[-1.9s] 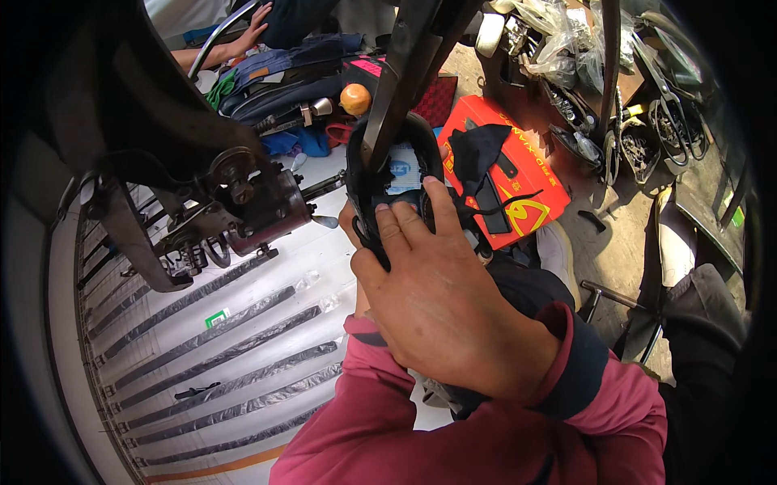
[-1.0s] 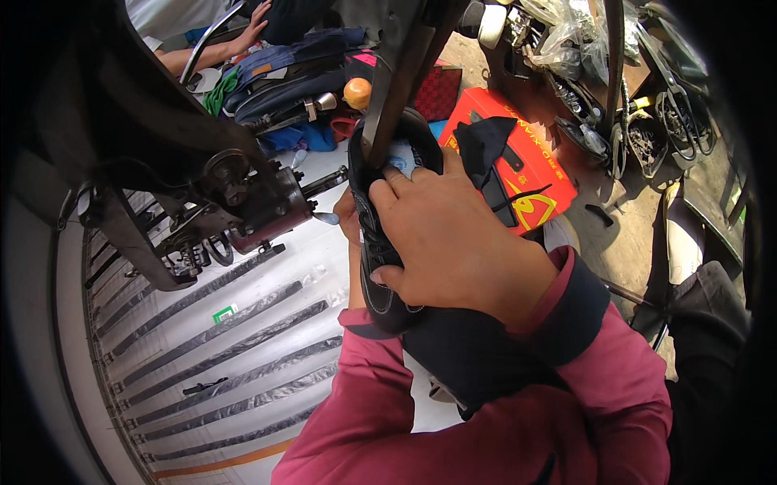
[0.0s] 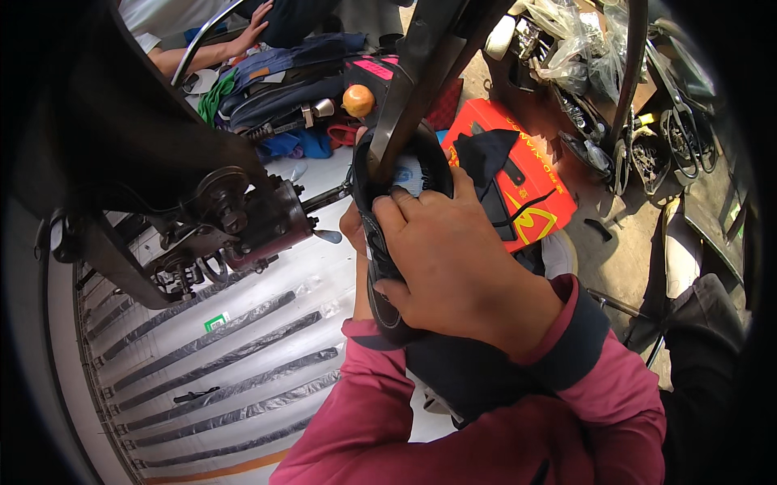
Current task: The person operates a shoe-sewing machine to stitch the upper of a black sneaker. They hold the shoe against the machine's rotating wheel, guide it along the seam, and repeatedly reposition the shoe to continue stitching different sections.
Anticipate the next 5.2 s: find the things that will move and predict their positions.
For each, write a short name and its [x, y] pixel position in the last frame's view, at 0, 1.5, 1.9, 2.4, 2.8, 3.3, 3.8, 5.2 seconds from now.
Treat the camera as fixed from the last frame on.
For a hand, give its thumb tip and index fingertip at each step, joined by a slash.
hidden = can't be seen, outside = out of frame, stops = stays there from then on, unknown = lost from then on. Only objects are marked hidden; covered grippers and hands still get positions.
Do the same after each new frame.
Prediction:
black sneaker with grey stripes: [380, 230] [465, 183] [458, 190] [451, 200] [452, 198] [454, 197] [447, 205] [437, 225]
left hand: [355, 198]/[379, 138] [398, 156]/[359, 110] [395, 175]/[359, 107] [404, 176]/[358, 106] [409, 170]/[352, 111] [406, 172]/[356, 110] [409, 176]/[359, 110] [400, 160]/[382, 108]
right hand: [393, 278]/[394, 219] [466, 137]/[457, 119] [457, 155]/[459, 136] unknown

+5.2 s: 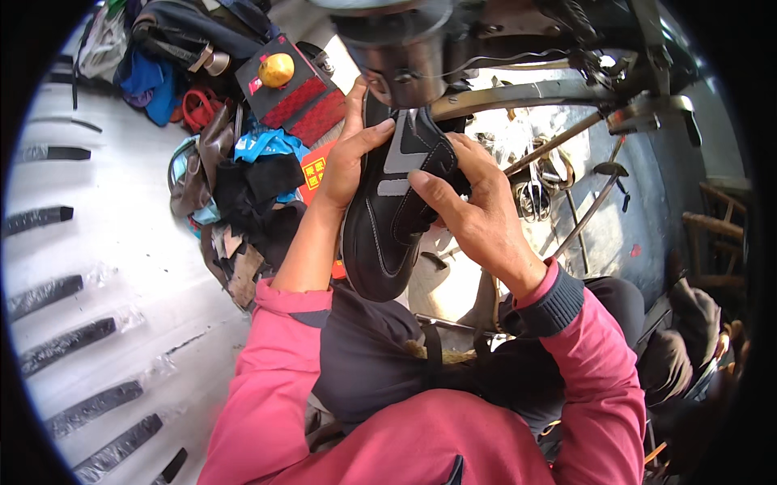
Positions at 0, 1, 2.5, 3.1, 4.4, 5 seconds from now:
black sneaker with grey stripes: [395, 194] [367, 134] [372, 142] [397, 185] [418, 187] [411, 184]
left hand: [386, 122]/[372, 79] [348, 116]/[333, 71] [341, 121]/[318, 74] [387, 122]/[348, 75] [408, 117]/[360, 65] [401, 121]/[363, 68]
right hand: [419, 180]/[422, 153] [388, 177]/[396, 137] [398, 164]/[401, 134] [432, 136]/[418, 140] [511, 87]/[522, 76] [520, 45]/[516, 45]

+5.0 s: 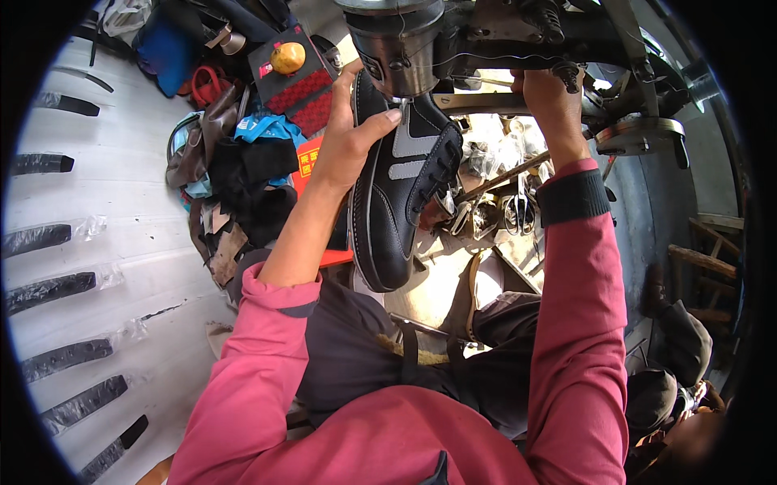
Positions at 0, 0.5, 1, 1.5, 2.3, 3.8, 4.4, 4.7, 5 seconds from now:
black sneaker with grey stripes: [398, 176] [406, 169] [416, 162] [443, 156] [450, 141] [452, 149] [452, 157] stops
left hand: [397, 116]/[369, 64] [384, 94]/[360, 64] [385, 92]/[367, 61] [402, 79]/[379, 69] [404, 77]/[385, 74] [396, 83]/[388, 84] [393, 93]/[385, 92] stops
right hand: [520, 61]/[517, 61] [664, 128]/[669, 125] [667, 150]/[664, 160] [567, 158]/[593, 117] [502, 76]/[498, 69] [609, 159]/[615, 166] [656, 154]/[657, 157] [657, 148]/[655, 155] [617, 159]/[618, 164]

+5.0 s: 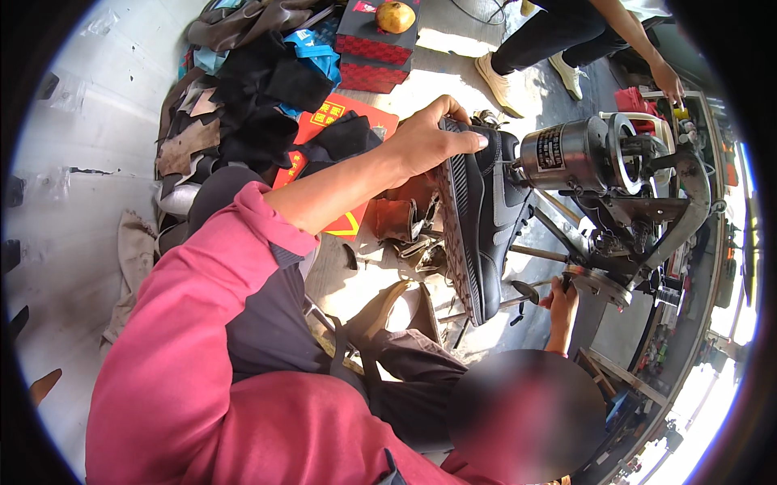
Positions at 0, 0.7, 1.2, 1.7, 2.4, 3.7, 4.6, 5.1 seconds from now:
left hand: [483, 142]/[466, 127] [483, 154]/[486, 137] [482, 165]/[491, 138] [483, 170]/[498, 138] [481, 174]/[497, 139] [488, 166]/[497, 139] [489, 186]/[503, 139] [488, 188]/[502, 139]
right hand: [563, 280]/[561, 284] [611, 301]/[610, 299] [610, 300]/[609, 299] [604, 297]/[603, 298] [565, 281]/[562, 286] [580, 287]/[578, 291] [602, 298]/[601, 295] [604, 299]/[602, 297]

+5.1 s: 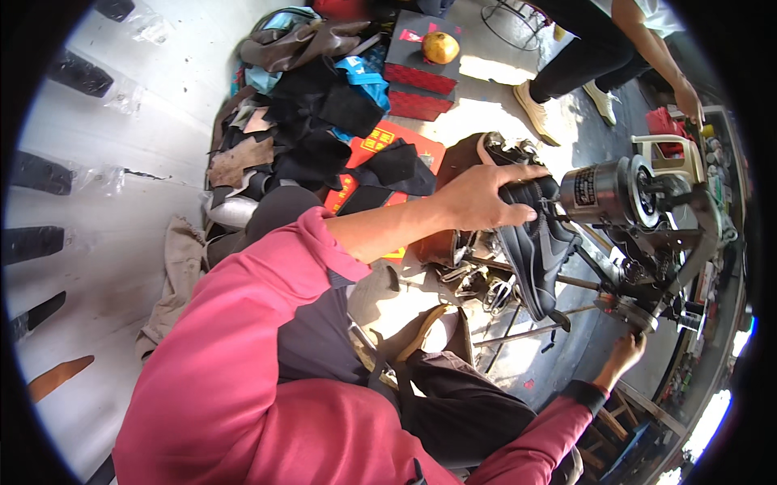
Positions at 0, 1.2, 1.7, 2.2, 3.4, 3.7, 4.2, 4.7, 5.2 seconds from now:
black sneaker with grey stripes: [537, 245] [532, 243] [530, 243] [527, 243] [525, 239] [520, 235] [524, 236] [524, 236] [521, 231]
left hand: [529, 219]/[542, 172] [536, 213]/[551, 177] [538, 217]/[553, 180] [535, 214]/[548, 182] [532, 221]/[546, 178] [530, 223]/[543, 183] [529, 223]/[538, 186] [529, 227]/[531, 193] [532, 221]/[533, 191]
right hand: [632, 326]/[631, 325] [607, 314]/[605, 315] [613, 317]/[613, 317] [617, 320]/[615, 322] [590, 307]/[587, 314] [634, 325]/[632, 323] [635, 328]/[634, 326] [636, 329]/[633, 328] [605, 311]/[602, 312]

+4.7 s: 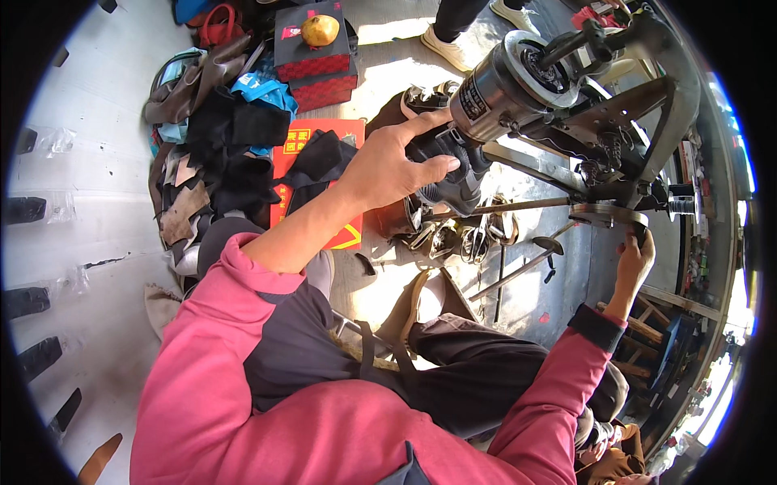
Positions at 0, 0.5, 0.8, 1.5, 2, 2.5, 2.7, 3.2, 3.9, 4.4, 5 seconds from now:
black sneaker with grey stripes: [455, 178] [450, 174] [447, 173] [443, 168] [442, 148] [441, 158] [441, 157] [445, 151] [444, 150] [446, 145] [439, 137]
left hand: [455, 167]/[448, 131] [455, 160]/[450, 129] [457, 163]/[447, 134] [453, 156]/[430, 108] [449, 155]/[432, 122] [433, 129]/[442, 137] [432, 131]/[434, 138] [432, 123]/[419, 127] [441, 130]/[417, 124] [445, 129]/[420, 117] [446, 135]/[422, 118]
right hand: [629, 231]/[625, 231] [588, 222]/[585, 224] [616, 231]/[618, 228] [590, 226]/[588, 231] [629, 232]/[629, 229] [568, 218]/[569, 224] [612, 222]/[611, 223] [587, 219]/[585, 224] [632, 225]/[629, 226] stops

